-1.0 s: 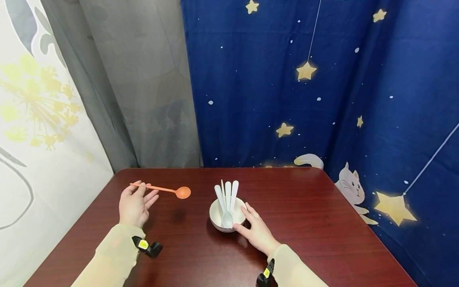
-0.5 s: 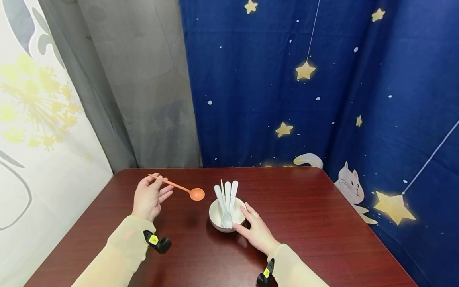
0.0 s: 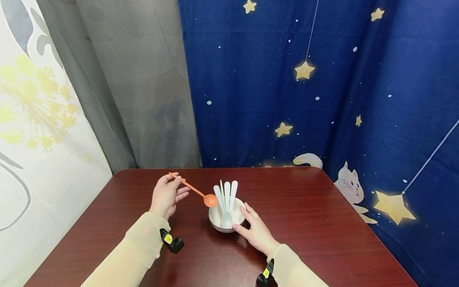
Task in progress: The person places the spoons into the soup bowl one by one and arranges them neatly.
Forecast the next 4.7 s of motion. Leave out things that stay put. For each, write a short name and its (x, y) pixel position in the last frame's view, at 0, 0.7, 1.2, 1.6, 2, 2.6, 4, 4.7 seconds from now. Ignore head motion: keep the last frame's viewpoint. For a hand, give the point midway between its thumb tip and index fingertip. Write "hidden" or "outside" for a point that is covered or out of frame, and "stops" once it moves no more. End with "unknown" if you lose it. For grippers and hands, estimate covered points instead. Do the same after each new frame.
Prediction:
orange spoon: (197, 191) (209, 199) (213, 204) (216, 205) (217, 209) stops
left hand: (175, 175) (190, 181) (197, 184) (201, 186) (202, 188) (206, 189) stops

